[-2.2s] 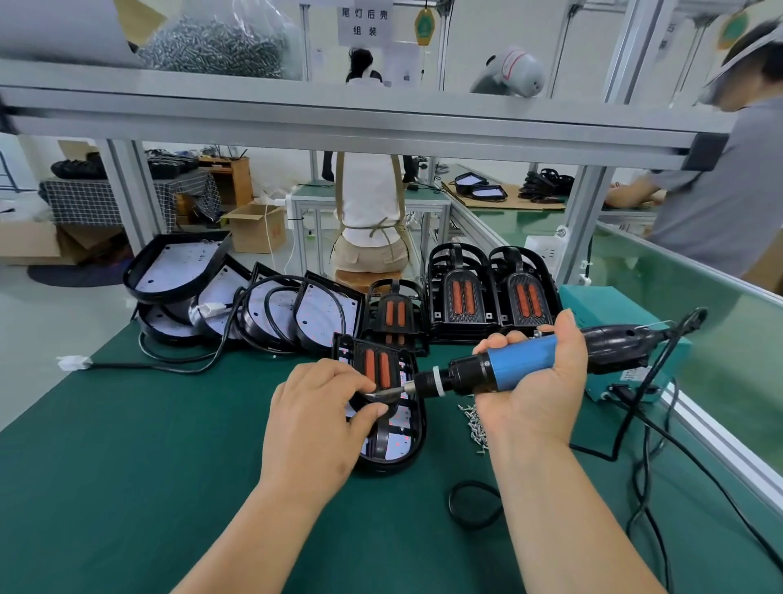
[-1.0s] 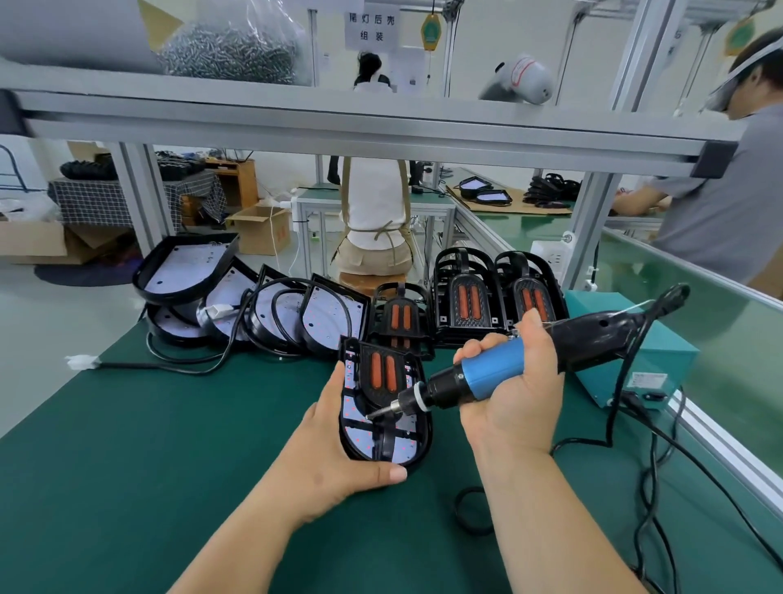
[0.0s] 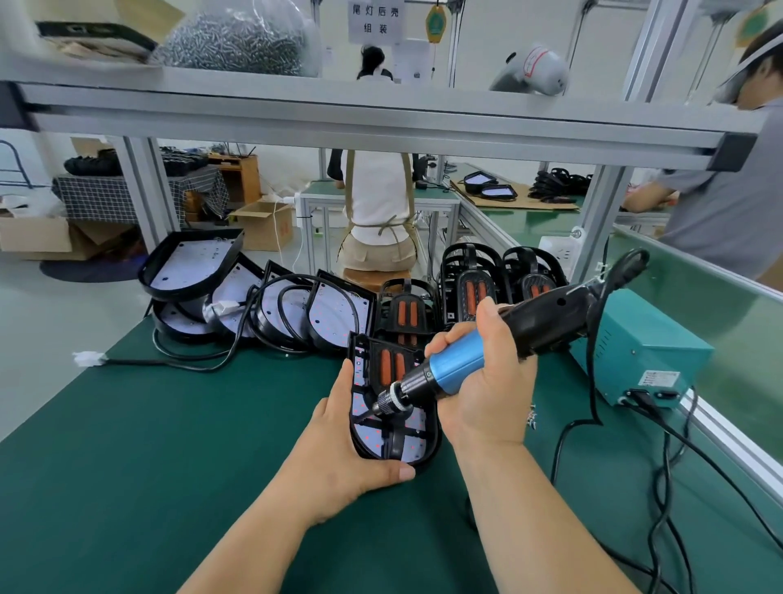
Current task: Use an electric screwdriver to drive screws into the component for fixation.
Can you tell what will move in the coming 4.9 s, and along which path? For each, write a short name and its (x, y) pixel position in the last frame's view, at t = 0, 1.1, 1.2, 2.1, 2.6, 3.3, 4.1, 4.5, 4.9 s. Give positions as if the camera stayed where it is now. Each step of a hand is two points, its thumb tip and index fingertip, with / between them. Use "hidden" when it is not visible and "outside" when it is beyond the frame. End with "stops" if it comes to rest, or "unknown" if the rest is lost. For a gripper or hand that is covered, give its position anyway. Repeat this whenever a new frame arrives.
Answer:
blue and black electric screwdriver: (475, 354) (539, 362) (541, 361) (537, 356) (539, 354) (499, 352) (471, 342) (455, 338) (464, 349)
left hand: (412, 476)/(366, 358) (392, 391)/(399, 386) (387, 391)/(387, 403) (384, 396)/(388, 402) (394, 402)/(409, 387) (406, 447)/(386, 405) (404, 449)/(385, 399) stops
right hand: (476, 303)/(477, 325) (568, 306)/(545, 334) (572, 305)/(548, 332) (570, 299)/(548, 324) (567, 297)/(546, 316) (503, 300)/(505, 321) (472, 293)/(473, 315) (450, 288)/(453, 310) (465, 302)/(467, 324)

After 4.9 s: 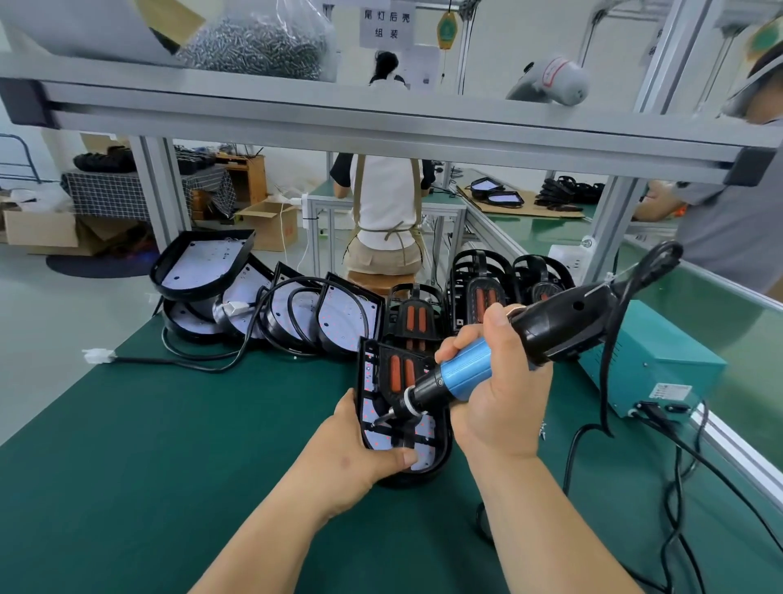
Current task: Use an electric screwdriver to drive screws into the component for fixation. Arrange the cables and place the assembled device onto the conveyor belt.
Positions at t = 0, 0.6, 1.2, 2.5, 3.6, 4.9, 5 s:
blue and black electric screwdriver: (482, 359) (483, 369) (482, 370) (504, 383) (631, 451) (608, 492) (641, 486)
assembled tail light with cable: (403, 409) (403, 408) (403, 411) (403, 409) (393, 405) (405, 364) (421, 363)
left hand: (413, 458)/(394, 405) (412, 456)/(392, 407) (416, 456)/(391, 406) (416, 457)/(394, 409) (404, 449)/(392, 401) (411, 446)/(394, 370) (427, 447)/(406, 371)
right hand: (484, 311)/(485, 334) (481, 304)/(482, 333) (477, 300)/(481, 332) (507, 321)/(509, 337) (639, 377)/(622, 407) (600, 418)/(592, 424) (521, 369)/(489, 381)

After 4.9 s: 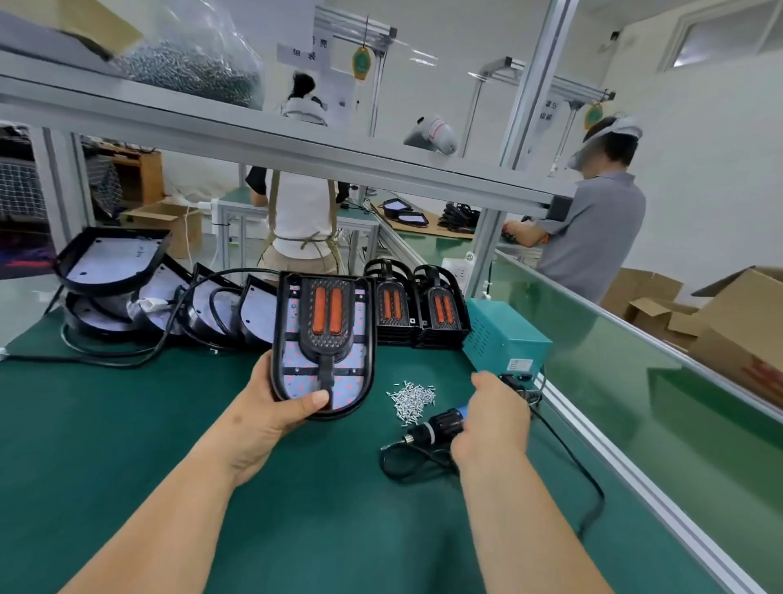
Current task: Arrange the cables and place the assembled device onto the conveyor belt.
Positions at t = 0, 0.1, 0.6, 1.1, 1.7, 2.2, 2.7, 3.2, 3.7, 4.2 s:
blue and black electric screwdriver: (465, 419) (484, 413) stops
assembled tail light with cable: (324, 343) (336, 341) (362, 352) (335, 348) (323, 322) (250, 278) (291, 354) (329, 367) (341, 373) (333, 359)
left hand: (329, 403)/(315, 349) (341, 403)/(324, 349) (207, 378)/(169, 361) (299, 296)/(331, 321) (300, 314)/(323, 312) (220, 269)/(263, 260) (272, 330)/(283, 315) (306, 342)/(309, 323) (320, 347)/(330, 334) (311, 339)/(315, 326)
right hand: (465, 376)/(462, 384) (412, 342)/(390, 354) (407, 336)/(379, 350) (380, 333)/(353, 344) (309, 380)/(281, 402) (317, 394)/(317, 438) (426, 300)/(395, 305) (366, 306)/(334, 333) (336, 369)/(313, 376) (396, 326)/(359, 350)

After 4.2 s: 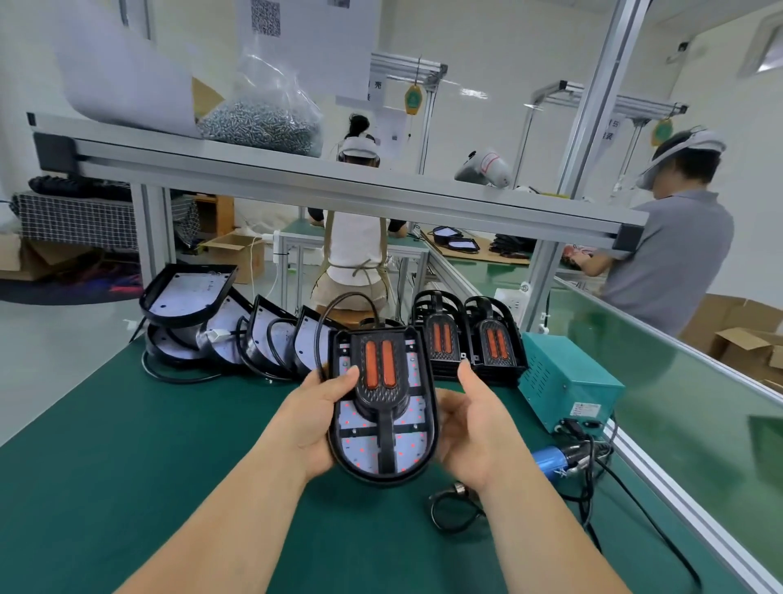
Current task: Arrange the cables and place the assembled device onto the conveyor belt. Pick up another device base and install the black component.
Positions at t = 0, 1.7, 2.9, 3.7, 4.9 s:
assembled tail light with cable: (382, 402) outside outside hidden hidden
left hand: (360, 376)/(364, 362) outside outside (332, 364)/(332, 362) (317, 358)/(292, 370)
right hand: (447, 365)/(408, 390) outside outside (399, 359)/(395, 367) (336, 374)/(343, 383)

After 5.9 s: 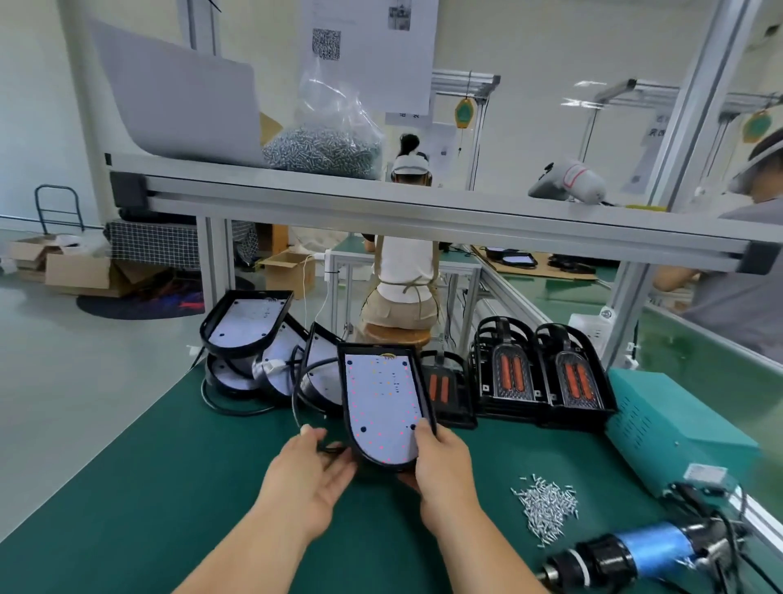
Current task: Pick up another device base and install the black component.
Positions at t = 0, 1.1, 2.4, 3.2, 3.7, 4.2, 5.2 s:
black light base with white LED board and cable: (384, 405) (373, 531) (391, 508) (392, 533) (392, 533) (392, 533) (377, 569)
black insert with two orange reflector strips: (443, 388) (443, 388) (433, 381) (408, 390) (383, 399) (375, 480) (374, 493)
left hand: (311, 424)/(329, 428) (229, 439)/(201, 420) (315, 442)/(333, 423) (398, 335)/(409, 354) (371, 368)/(383, 384) (320, 411)/(332, 432) (337, 446)/(361, 467)
right hand: (416, 424)/(399, 430) (404, 474)/(435, 506) (421, 408)/(420, 382) (397, 380)/(389, 354) (388, 431)/(400, 345) (371, 532)/(391, 428) (366, 540)/(388, 438)

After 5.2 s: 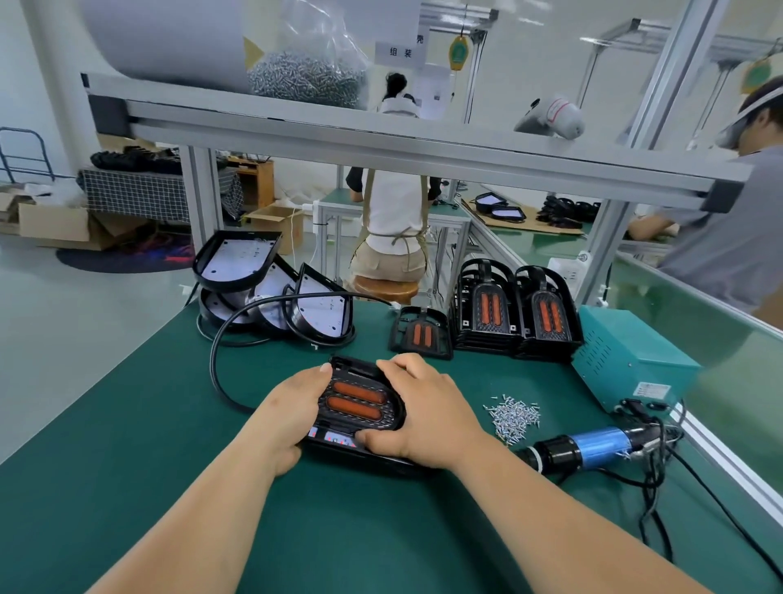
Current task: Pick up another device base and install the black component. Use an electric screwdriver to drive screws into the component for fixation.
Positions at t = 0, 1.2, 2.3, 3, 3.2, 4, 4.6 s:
blue and black electric screwdriver: (601, 447) (601, 447) (601, 447) (582, 448) (593, 448) (637, 410) (653, 414)
black light base with white LED board and cable: (361, 438) (386, 407) (393, 414) (396, 420) (397, 427) (439, 434) (439, 434)
black insert with two orange reflector strips: (361, 403) (388, 376) (392, 383) (396, 390) (398, 397) (401, 403) (404, 408)
left hand: (327, 365)/(350, 384) (344, 358)/(360, 386) (394, 389)/(382, 391) (398, 391)/(382, 399) (400, 394)/(373, 402) (463, 369)/(449, 334) (525, 440)/(511, 436)
right hand: (354, 437)/(374, 359) (433, 367)/(406, 394) (428, 364)/(449, 401) (545, 414)/(604, 426) (561, 429)/(616, 417) (639, 376)/(625, 388) (663, 387)/(641, 392)

